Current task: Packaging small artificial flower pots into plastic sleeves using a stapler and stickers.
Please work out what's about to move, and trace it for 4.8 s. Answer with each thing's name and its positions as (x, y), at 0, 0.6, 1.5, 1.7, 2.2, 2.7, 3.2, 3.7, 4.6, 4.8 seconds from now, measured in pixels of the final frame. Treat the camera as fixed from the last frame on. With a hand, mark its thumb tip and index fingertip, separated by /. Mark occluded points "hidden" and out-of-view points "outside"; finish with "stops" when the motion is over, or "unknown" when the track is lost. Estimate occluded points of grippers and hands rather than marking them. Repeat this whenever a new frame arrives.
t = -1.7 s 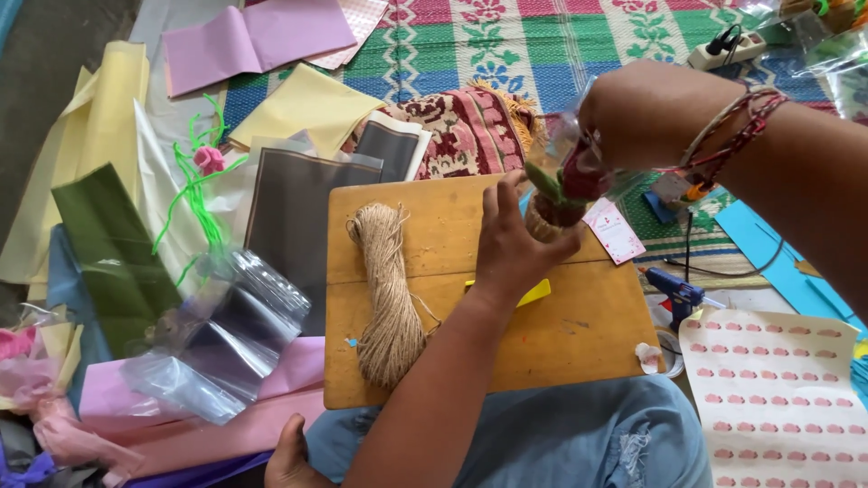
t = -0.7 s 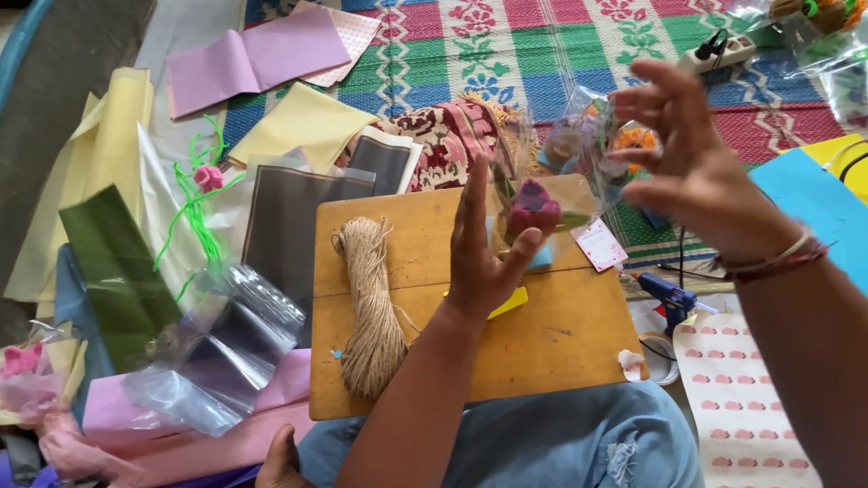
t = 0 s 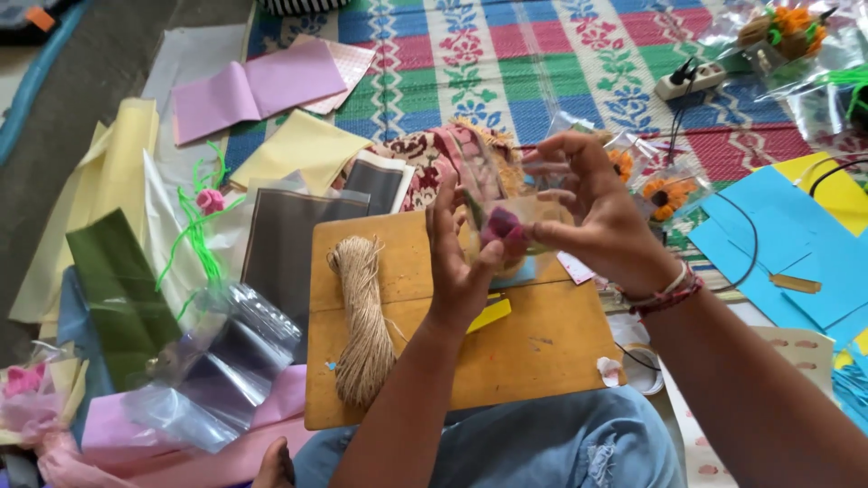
red tulip pot in clear plastic sleeve: (502, 233) (533, 357) outside outside outside outside (497, 394) (476, 377) (423, 397) (408, 384)
left hand: (494, 241)/(453, 175) (484, 373)/(482, 262) outside/(496, 451) outside outside/(462, 487) (487, 475)/(503, 435) (492, 386)/(482, 367) (461, 356)/(458, 338) (360, 328)/(359, 331) (377, 327)/(375, 330)
right hand: (528, 229)/(542, 155) (558, 351)/(582, 287) outside outside outside outside/(555, 478) (519, 381)/(533, 371) (500, 343)/(516, 338) (508, 382)/(481, 310) (515, 328)/(483, 298)

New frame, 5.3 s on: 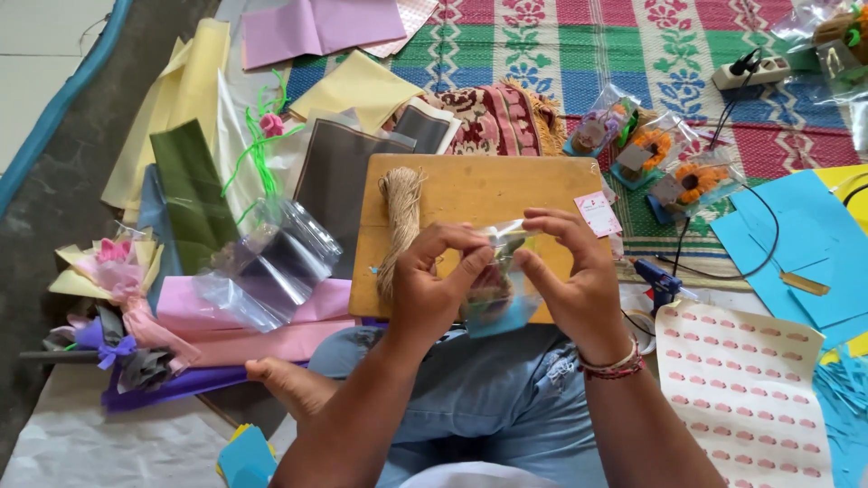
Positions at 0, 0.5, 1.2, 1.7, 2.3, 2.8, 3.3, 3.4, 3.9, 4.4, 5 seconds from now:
red tulip pot in clear plastic sleeve: (495, 281) (506, 313) (503, 306) (495, 307) (488, 308) (473, 298) (464, 294) (465, 294) (473, 299) (468, 305) (465, 309)
left hand: (488, 248)/(484, 246) (486, 261)/(488, 261) (481, 268)/(485, 264) (480, 268)/(482, 269) (475, 268)/(478, 272) (461, 260)/(460, 266) (452, 254)/(450, 263) (454, 254)/(452, 262) (458, 256)/(456, 262) (455, 263)/(455, 266) (455, 265)/(455, 269)
right hand: (517, 254)/(522, 219) (531, 264)/(530, 258) (526, 264)/(527, 261) (520, 270)/(520, 265) (518, 272)/(517, 266) (535, 231)/(519, 215) (512, 237)/(494, 226) (495, 274)/(490, 249) (502, 260)/(498, 256) (501, 267)/(496, 259) (500, 271)/(496, 261)

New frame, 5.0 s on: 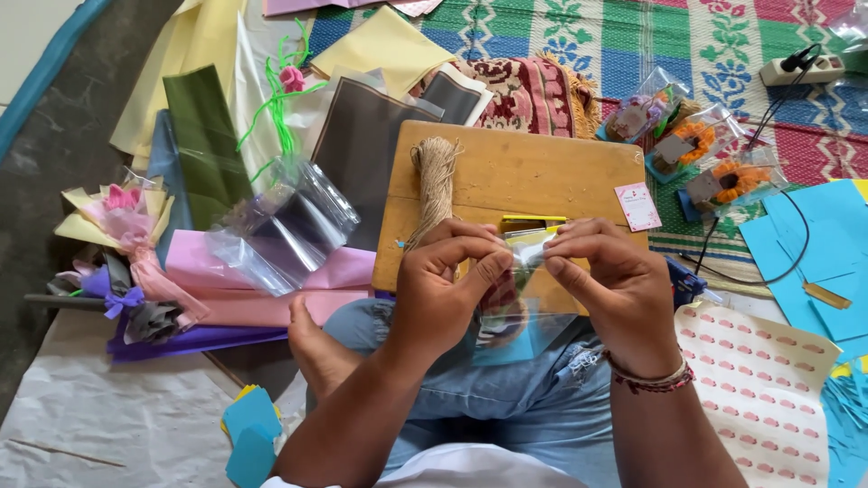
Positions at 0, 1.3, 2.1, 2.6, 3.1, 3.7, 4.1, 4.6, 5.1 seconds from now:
red tulip pot in clear plastic sleeve: (513, 300) (518, 309) (525, 300) (527, 303) (527, 312) (521, 312) (522, 313) (511, 308) (492, 310)
left hand: (508, 252)/(507, 256) (511, 257)/(508, 268) (516, 264)/(511, 262) (528, 269)/(523, 262) (529, 269)/(525, 260) (523, 266)/(522, 259) (526, 265)/(523, 264) (519, 270)/(516, 272) (502, 274)/(501, 271)
right hand: (552, 262)/(549, 251) (556, 264)/(555, 255) (555, 268)/(553, 259) (554, 270)/(553, 260) (558, 272)/(556, 263) (553, 277)/(551, 265) (552, 275)/(550, 265) (565, 267)/(561, 252) (523, 253)/(513, 214)

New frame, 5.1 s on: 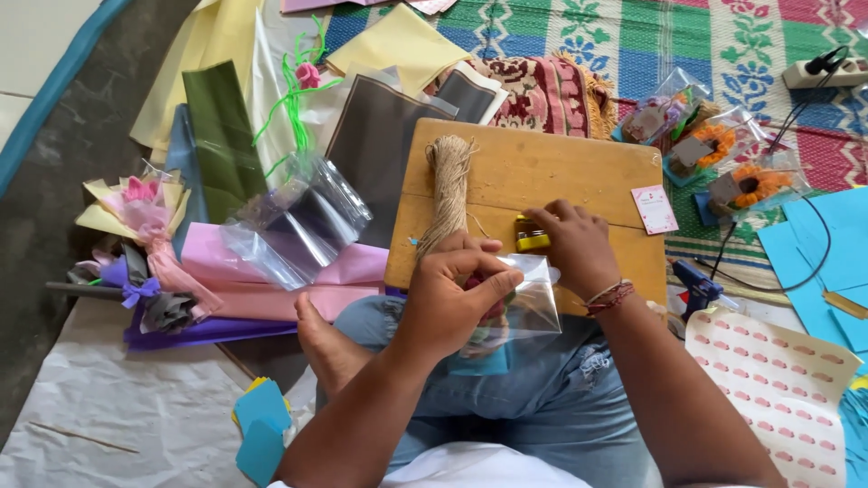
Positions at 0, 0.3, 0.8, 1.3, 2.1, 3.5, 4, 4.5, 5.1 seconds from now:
red tulip pot in clear plastic sleeve: (505, 312) (503, 312) (535, 332) (558, 351) (563, 362) (549, 365) (549, 363) (546, 362) (539, 359)
yellow stapler: (537, 233) (565, 228) (607, 327) (619, 338) (621, 348) (634, 351) (613, 362) (607, 363) (600, 342)
left hand: (516, 276)/(514, 273) (521, 289)/(518, 286) (558, 315)/(554, 310) (582, 334)/(582, 326) (585, 350)/(585, 354) (567, 349)/(571, 351) (574, 355)/(577, 359) (568, 354)/(575, 359) (564, 348)/(566, 351)
right hand: (535, 256)/(526, 216) (551, 240)/(544, 209) (592, 357)/(570, 301) (599, 360)/(596, 334) (594, 361)/(599, 340) (607, 373)/(614, 338) (588, 376)/(589, 357) (580, 381)/(582, 360) (580, 371)/(581, 333)

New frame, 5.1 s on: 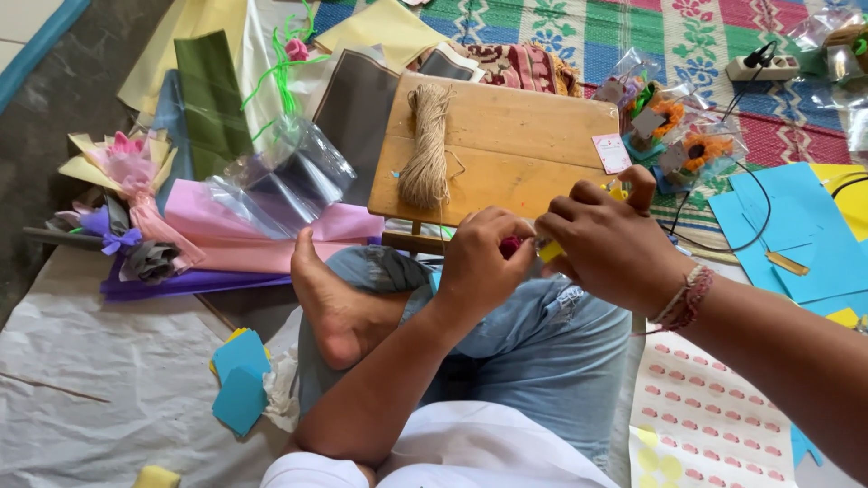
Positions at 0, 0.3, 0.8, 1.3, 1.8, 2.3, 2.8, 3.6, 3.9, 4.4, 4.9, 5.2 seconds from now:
red tulip pot in clear plastic sleeve: (510, 252) (496, 261) (493, 258) (501, 203) (537, 160) (534, 152) (501, 126) (497, 114) (502, 116) stops
yellow stapler: (564, 240) (589, 200) (546, 182) (554, 188) stops
white sheet of pink stickers: (711, 400) (711, 400) (711, 400) (711, 400) (711, 400) (711, 400) (711, 400) (711, 400) (755, 385) (785, 369) (699, 333) (672, 365)
left hand: (532, 241)/(534, 243) (501, 226)/(497, 231) (458, 179)/(457, 181) (481, 113)/(480, 117) (501, 107)/(481, 97) (526, 187)/(487, 134) (530, 178)/(460, 140) (512, 186)/(461, 136) (511, 180)/(463, 134) (526, 203)/(498, 180) (580, 359)/(578, 365) (574, 384)/(577, 379)
right hand: (547, 265)/(547, 231) (569, 234)/(573, 189) (526, 197)/(546, 168) (574, 190)/(550, 149) (543, 201)/(573, 146) (550, 203)/(575, 158) (589, 259)/(607, 234) (626, 396)/(665, 389) (645, 408)/(649, 413) (722, 379)/(714, 382) (584, 372)/(584, 346) (579, 384)/(595, 335)

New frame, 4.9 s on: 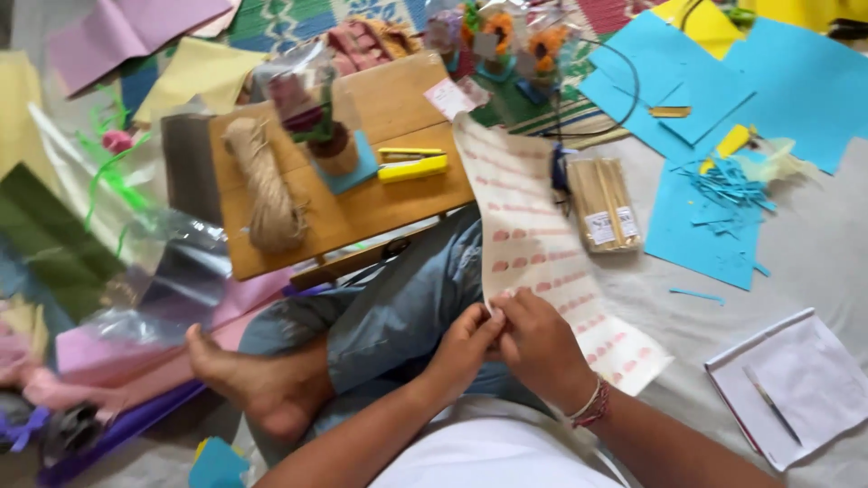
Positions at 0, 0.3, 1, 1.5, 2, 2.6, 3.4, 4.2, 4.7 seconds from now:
white sheet of pink stickers: (542, 264) (523, 309) (486, 321) (481, 325) (455, 334) (461, 330) (475, 318) (484, 316) (483, 322)
left hand: (500, 315)/(504, 319) (510, 338)/(514, 330) (498, 343)/(504, 349) (489, 353)/(474, 365) (477, 355)/(493, 340) (477, 324)/(485, 321) (487, 344)/(488, 339) (497, 352)/(477, 332) (485, 364)/(487, 343)
right hand: (506, 326)/(496, 303) (513, 337)/(505, 285) (507, 347)/(501, 332) (498, 349)/(497, 333) (497, 329)/(493, 325) (495, 332)/(488, 313) (510, 349)/(508, 326) (491, 355)/(498, 330) (499, 361)/(496, 342)

